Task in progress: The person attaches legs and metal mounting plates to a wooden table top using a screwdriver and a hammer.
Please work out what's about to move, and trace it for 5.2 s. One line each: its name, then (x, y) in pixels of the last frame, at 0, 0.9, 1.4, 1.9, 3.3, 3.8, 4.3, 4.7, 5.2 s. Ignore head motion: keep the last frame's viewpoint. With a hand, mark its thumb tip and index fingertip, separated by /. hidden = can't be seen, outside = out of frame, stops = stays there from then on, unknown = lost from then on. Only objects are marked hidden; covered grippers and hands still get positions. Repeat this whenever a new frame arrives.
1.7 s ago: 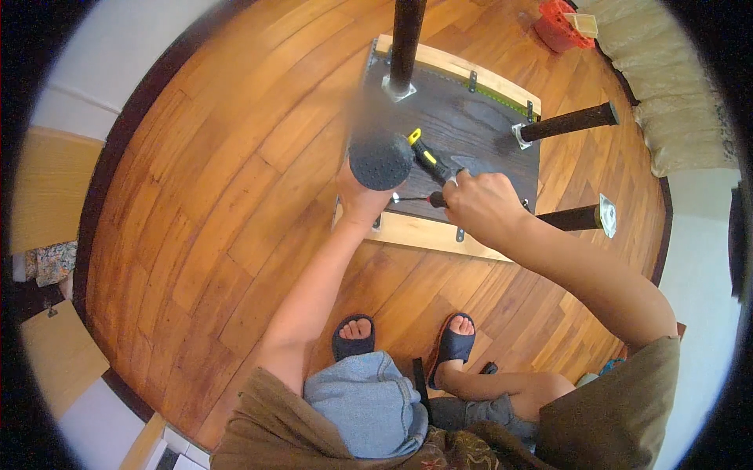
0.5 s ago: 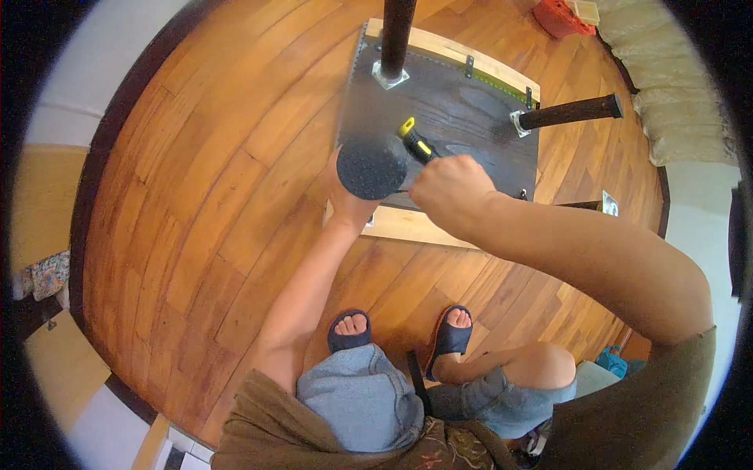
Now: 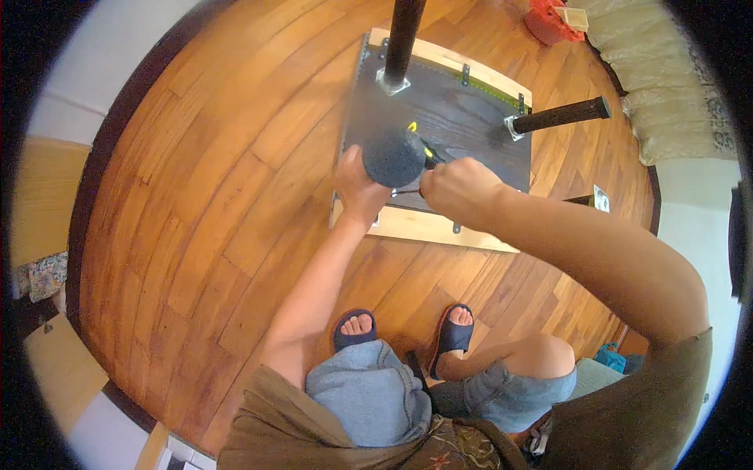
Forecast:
red and black screwdriver: (418, 192) (426, 204) (484, 288) (461, 297) (434, 299) (422, 301) (421, 296) (422, 293) (440, 293)
left hand: (393, 167)/(379, 160) (396, 171)/(380, 152) (388, 158)/(374, 140) (371, 158)/(352, 135) (357, 151)/(337, 134) (376, 157)/(358, 142) (351, 212)/(348, 213) (383, 233)/(388, 238) (433, 241)/(426, 235)
right hand: (440, 197)/(447, 196) (434, 223)/(451, 215) (490, 296)/(509, 284) (468, 309)/(478, 300) (443, 309)/(448, 302) (433, 311)/(438, 299) (437, 306)/(440, 291) (440, 297)/(441, 289) (539, 240)/(567, 237)

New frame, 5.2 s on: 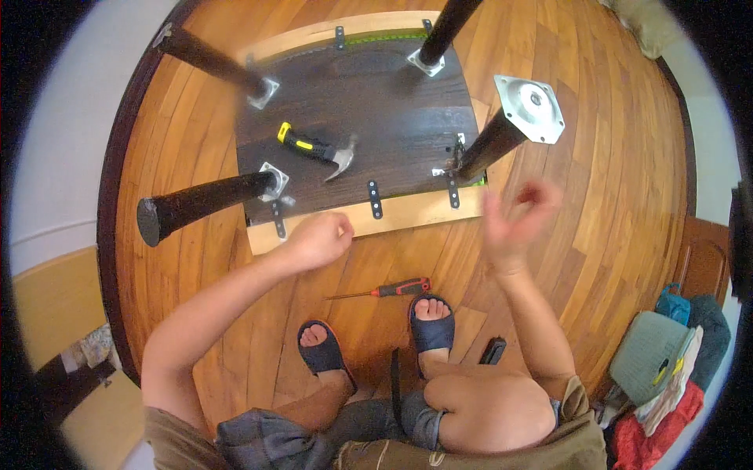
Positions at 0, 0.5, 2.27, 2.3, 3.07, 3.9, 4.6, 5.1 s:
red and black screwdriver: (385, 290) (385, 290) (385, 290) (385, 290) (385, 290) (378, 293) (520, 252) (560, 114)
left hand: (349, 236)/(345, 231) (395, 225)/(400, 191) (439, 179)/(437, 176) (440, 179)/(437, 177) (441, 179)/(438, 178) (369, 219)/(382, 216) (398, 221)/(401, 234) (370, 219)/(378, 235)
right hand: (477, 197)/(520, 179) (524, 139)/(548, 94) (525, 147)/(548, 100) (527, 146)/(549, 100) (522, 145)/(550, 99) (409, 295)/(414, 280) (506, 263)/(512, 261) (517, 154)/(521, 135)

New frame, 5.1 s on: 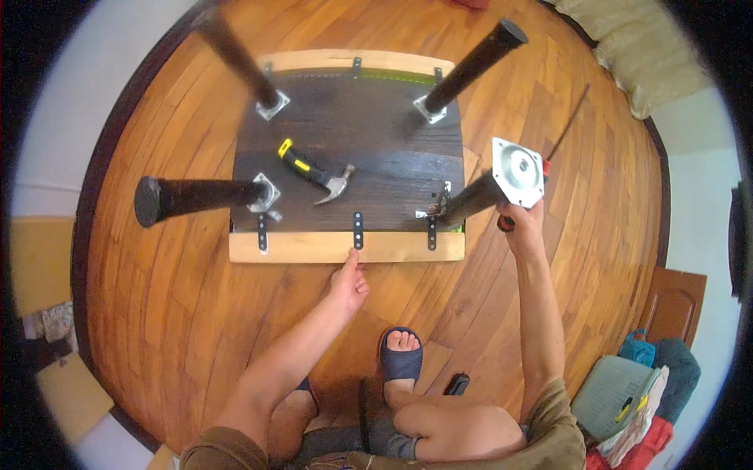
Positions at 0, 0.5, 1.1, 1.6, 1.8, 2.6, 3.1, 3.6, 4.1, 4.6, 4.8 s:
red and black screwdriver: (546, 168) (423, 295) (314, 353) (469, 334) (494, 255) (304, 338) (294, 350) (293, 347) (279, 349) (267, 367) (269, 367)
dark wooden table with legs: (351, 153) (341, 192) (343, 233) (338, 249) (336, 255) stops
left hand: (352, 247)/(357, 264) (300, 251)/(306, 259) (321, 354)/(298, 341) (324, 369)/(302, 357) (327, 372)/(303, 359) (314, 375)/(307, 361) (302, 341)/(302, 341) (309, 345)/(307, 342) (315, 354)/(311, 348) (285, 342)/(287, 334) (269, 340)/(266, 335)
right hand: (502, 201)/(507, 184) (412, 313)/(407, 297) (334, 367)/(317, 340) (500, 323)/(498, 317) (514, 260)/(522, 253) (335, 334)/(333, 322) (325, 349)/(326, 339) (319, 342)/(322, 335) (285, 328)/(297, 320) (288, 355)/(274, 342) (292, 355)/(279, 344)

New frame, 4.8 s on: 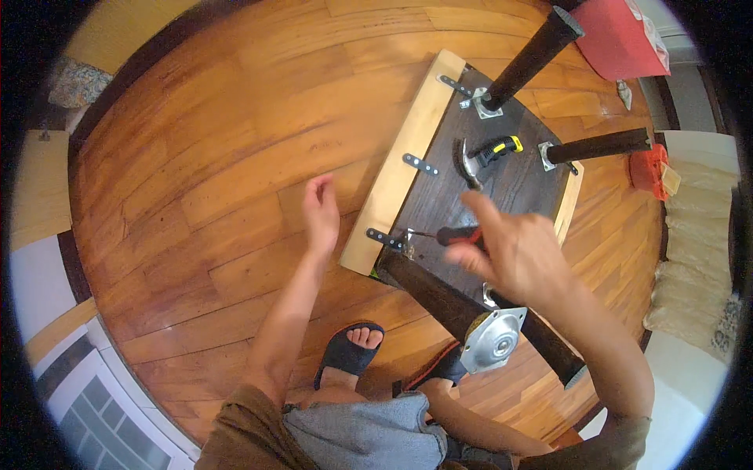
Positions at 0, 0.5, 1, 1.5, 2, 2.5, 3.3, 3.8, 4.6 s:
red and black screwdriver: (446, 236) (454, 238) (466, 245) (461, 246) (463, 243) (452, 239) (457, 240) (463, 246) (465, 251)
left hand: (335, 185)/(336, 176) (349, 210)/(357, 197) (403, 243)/(411, 238) (398, 246)/(411, 241) (396, 245)/(409, 246) (395, 247)/(412, 244) (406, 236)/(410, 228) (420, 232)/(419, 229) (413, 234)/(414, 230)
right hand: (473, 249)/(482, 223) (475, 249)/(478, 218) (488, 252)/(489, 219) (482, 254)/(487, 219) (486, 254)/(497, 218) (473, 254)/(477, 213) (478, 260)/(482, 215) (489, 262)/(504, 236) (488, 264)/(500, 221)

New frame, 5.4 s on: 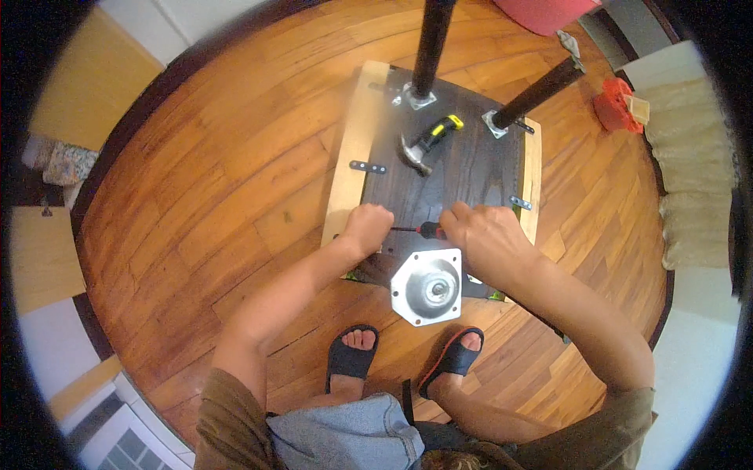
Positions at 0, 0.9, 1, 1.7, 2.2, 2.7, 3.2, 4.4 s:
red and black screwdriver: (428, 230) (512, 279) (512, 280) (501, 299) (493, 312) (489, 233) (480, 205) (474, 221)
dark wooden table with legs: (440, 183) (434, 183) (435, 186) (454, 181) (453, 172) stops
left hand: (379, 232)/(376, 230) (338, 232)/(333, 241) (334, 238)/(338, 254) (375, 261)/(369, 271) (353, 262)/(348, 257) (381, 260)/(378, 255) (415, 254)/(411, 260) (416, 251)/(417, 260)
right hand: (459, 240)/(462, 230) (494, 293)/(508, 297) (496, 291)/(509, 296) (530, 242)/(542, 234) (482, 322)/(493, 315) (515, 246)/(518, 232) (503, 173)/(505, 175) (488, 233)/(505, 211)

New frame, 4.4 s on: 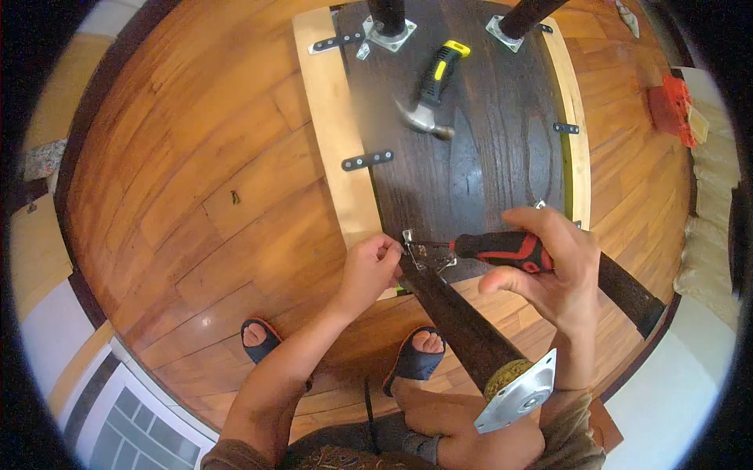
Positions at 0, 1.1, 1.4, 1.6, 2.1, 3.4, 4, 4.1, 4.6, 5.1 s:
red and black screwdriver: (468, 246) (448, 275) (435, 278) (451, 263) (455, 286) hidden (499, 262) (493, 246) (496, 270) hidden
left hand: (399, 244)/(400, 254) (414, 241)/(402, 251) (423, 248)/(406, 257) (423, 249)/(408, 253) (423, 248)/(419, 238) (417, 230)/(413, 222) (417, 230)/(416, 218) (414, 228)/(411, 216) (398, 222)/(398, 216) (401, 215)/(403, 215)
right hand: (489, 274)/(528, 235) (485, 294)/(486, 260) (476, 286)/(473, 248) (493, 274)/(494, 237) (480, 293)/(476, 253) (471, 263)/(492, 230) (482, 268)/(516, 245) (474, 257)/(510, 240) (475, 280)/(506, 250) (492, 245)/(515, 225)

